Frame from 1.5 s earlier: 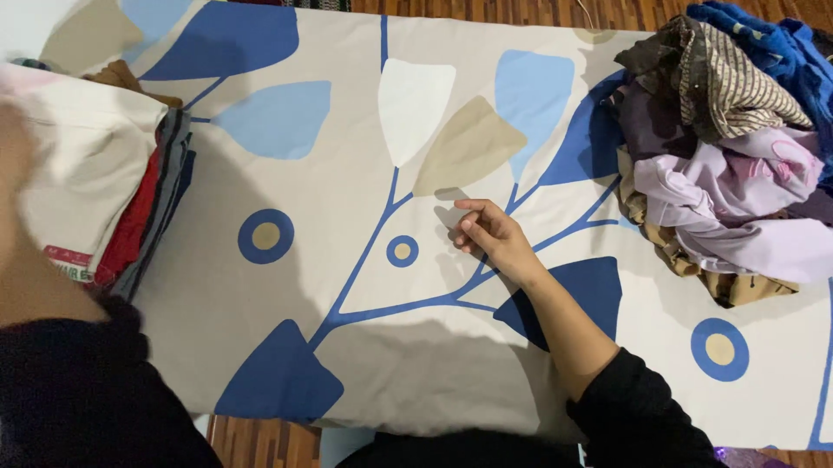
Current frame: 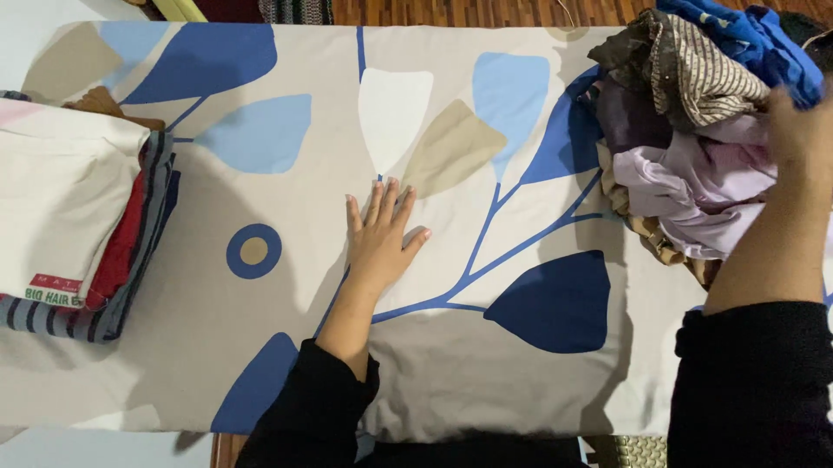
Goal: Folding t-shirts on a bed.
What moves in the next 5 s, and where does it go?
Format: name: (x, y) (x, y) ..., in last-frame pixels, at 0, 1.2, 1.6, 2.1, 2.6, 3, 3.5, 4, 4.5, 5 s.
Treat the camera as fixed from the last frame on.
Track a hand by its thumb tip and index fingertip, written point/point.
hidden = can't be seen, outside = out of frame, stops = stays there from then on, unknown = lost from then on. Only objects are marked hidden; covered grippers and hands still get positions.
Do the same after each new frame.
plain blue t-shirt: (785, 65) (441, 214) (445, 204) (453, 196) (450, 184) (439, 186) (421, 185) (402, 198) (404, 200) (414, 197)
left hand: (427, 230)/(410, 187) (410, 218)/(408, 206) (357, 196)/(319, 161) (383, 208)/(381, 198) (209, 207)/(202, 198) (331, 191)/(314, 172) (255, 184)/(256, 183) (192, 206)/(198, 201) (296, 201)/(287, 177) (286, 218)/(315, 192)
right hand: (778, 99)/(815, 79) (498, 195)/(510, 188) (567, 173)/(589, 151) (575, 157)/(573, 153) (713, 145)/(713, 135) (556, 182)/(556, 170) (540, 216)/(540, 188) (534, 201)/(537, 181) (522, 195)/(521, 178) (646, 164)/(645, 148)

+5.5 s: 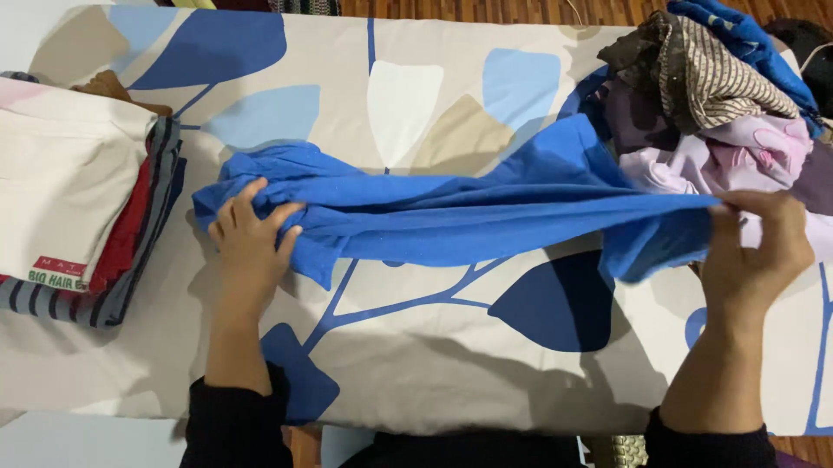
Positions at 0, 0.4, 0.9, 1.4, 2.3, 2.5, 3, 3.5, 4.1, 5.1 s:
plain blue t-shirt: (436, 212) (416, 270) (409, 134) (393, 114) (419, 221) (419, 221) (423, 225) (401, 226) (414, 234) (401, 251)
left hand: (304, 235)/(301, 210) (145, 311)/(148, 304) (171, 77)/(171, 65) (158, 197)/(155, 174) (177, 356)/(166, 320) (192, 248)/(174, 217) (250, 226)/(240, 223) (203, 225)/(199, 220) (212, 258)/(191, 267) (120, 395)/(93, 395)
right hand: (726, 215)/(730, 214) (588, 356)/(568, 311) (674, 89)/(654, 79) (684, 231)/(670, 205) (678, 339)/(664, 292) (615, 254)/(621, 230) (596, 208)/(576, 204) (588, 206)/(568, 201) (561, 307)/(558, 277) (699, 317)/(727, 294)

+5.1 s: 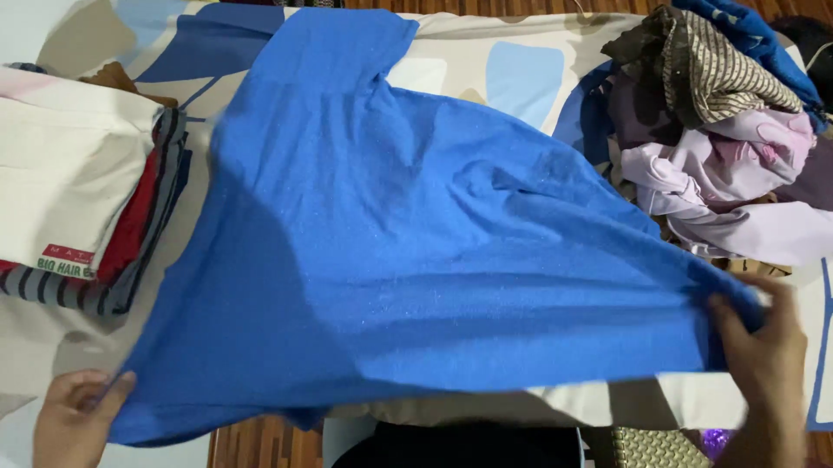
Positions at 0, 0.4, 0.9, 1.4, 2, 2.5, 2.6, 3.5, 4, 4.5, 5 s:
plain blue t-shirt: (404, 247) (409, 249) (408, 240) (411, 240) (409, 239) (411, 248) (413, 246) (404, 206) (414, 215) (414, 215) (412, 222)
left hand: (123, 388)/(96, 387) (275, 226)/(244, 199) (364, 198)/(343, 170) (364, 199)/(344, 170) (363, 198)/(342, 169) (260, 109)/(226, 95) (274, 112)/(243, 103) (347, 200)/(320, 149) (321, 277)/(289, 229) (181, 341)/(156, 342) (160, 369)/(134, 380)
right hand: (699, 313)/(726, 290) (664, 181)/(662, 171) (585, 174)/(590, 150) (605, 133)/(610, 110) (584, 133)/(599, 103) (591, 119)/(603, 107) (593, 114)/(602, 107) (529, 178)/(546, 135) (575, 273)/(597, 230) (681, 297)/(698, 299) (688, 342)/(704, 323)

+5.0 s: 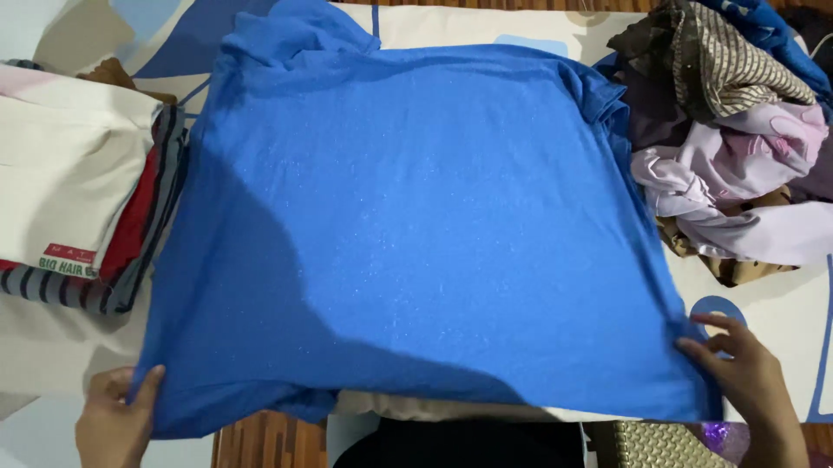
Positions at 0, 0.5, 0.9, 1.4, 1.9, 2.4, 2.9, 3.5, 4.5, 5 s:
left hand: (156, 370)/(130, 381) (392, 273)/(363, 231) (271, 304)/(220, 276) (199, 398)/(168, 400) (152, 414)/(158, 406) (232, 265)/(218, 233) (363, 204)/(334, 162) (421, 190)/(393, 153) (435, 192)/(407, 156) (433, 192)/(406, 156)
right hand: (690, 343)/(707, 324) (426, 296)/(442, 243) (568, 310)/(603, 269) (662, 365)/(687, 368) (693, 373)/(703, 376) (550, 281)/(568, 232) (484, 198)/(499, 156) (429, 183)/(451, 150) (676, 323)/(691, 315) (684, 361)/(682, 353)

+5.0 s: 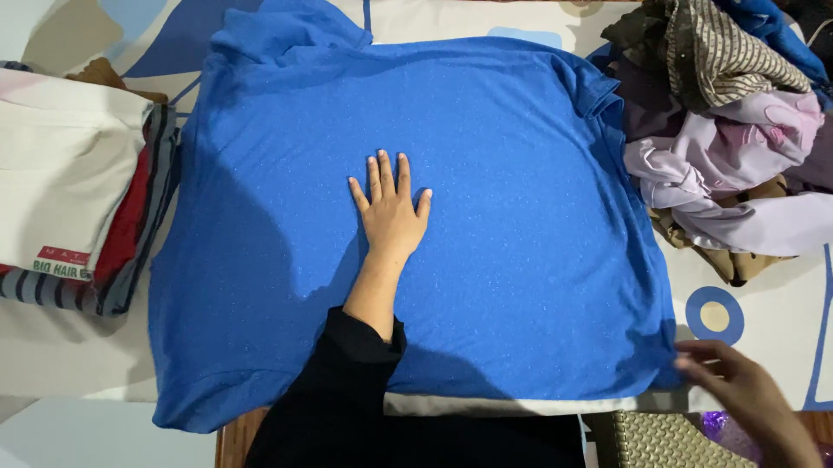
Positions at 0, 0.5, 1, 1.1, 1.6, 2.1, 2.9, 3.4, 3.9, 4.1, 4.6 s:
right hand: (681, 357)/(679, 349) (688, 387)/(700, 346) (563, 273)/(580, 198) (472, 229)/(479, 158) (443, 193)/(457, 151) (586, 103)/(603, 84) (570, 75)/(583, 34) (525, 150)/(543, 111) (449, 208)/(458, 163) (508, 209)/(523, 166) (452, 210)/(457, 170)

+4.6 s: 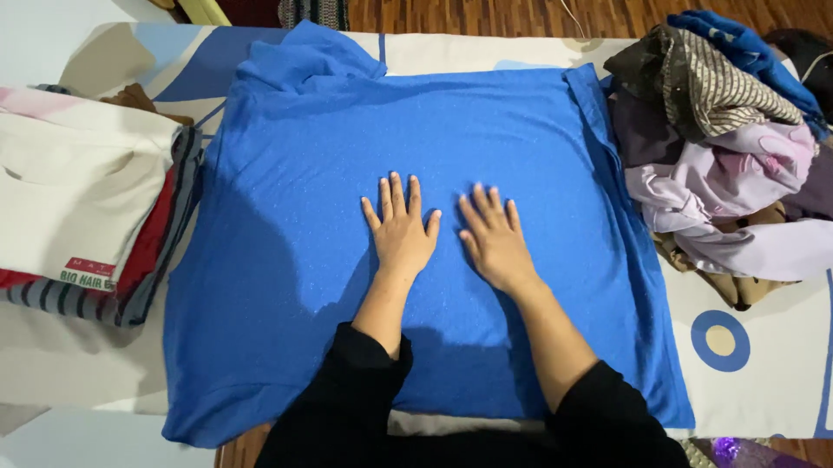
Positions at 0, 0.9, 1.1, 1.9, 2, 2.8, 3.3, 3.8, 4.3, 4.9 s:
plain blue t-shirt: (416, 243) (416, 243) (416, 243) (416, 243) (416, 243) (414, 235) (415, 236) (417, 196) stops
left hand: (436, 213)/(410, 178) (259, 282)/(228, 237) (272, 285)/(239, 244) (219, 334)/(199, 297) (191, 352)/(172, 321) (220, 442)/(208, 433) (100, 382)/(113, 369) (174, 237)/(155, 203) (183, 296)/(157, 290) (172, 300)/(152, 300)
right hand: (463, 230)/(468, 192) (448, 242)/(455, 200) (448, 242)/(455, 200) (469, 259)/(475, 215) (511, 282)/(517, 237) (675, 412)/(689, 409) (726, 355)/(705, 343) (668, 266)/(676, 238) (646, 295)/(661, 290) (650, 302)/(668, 301)

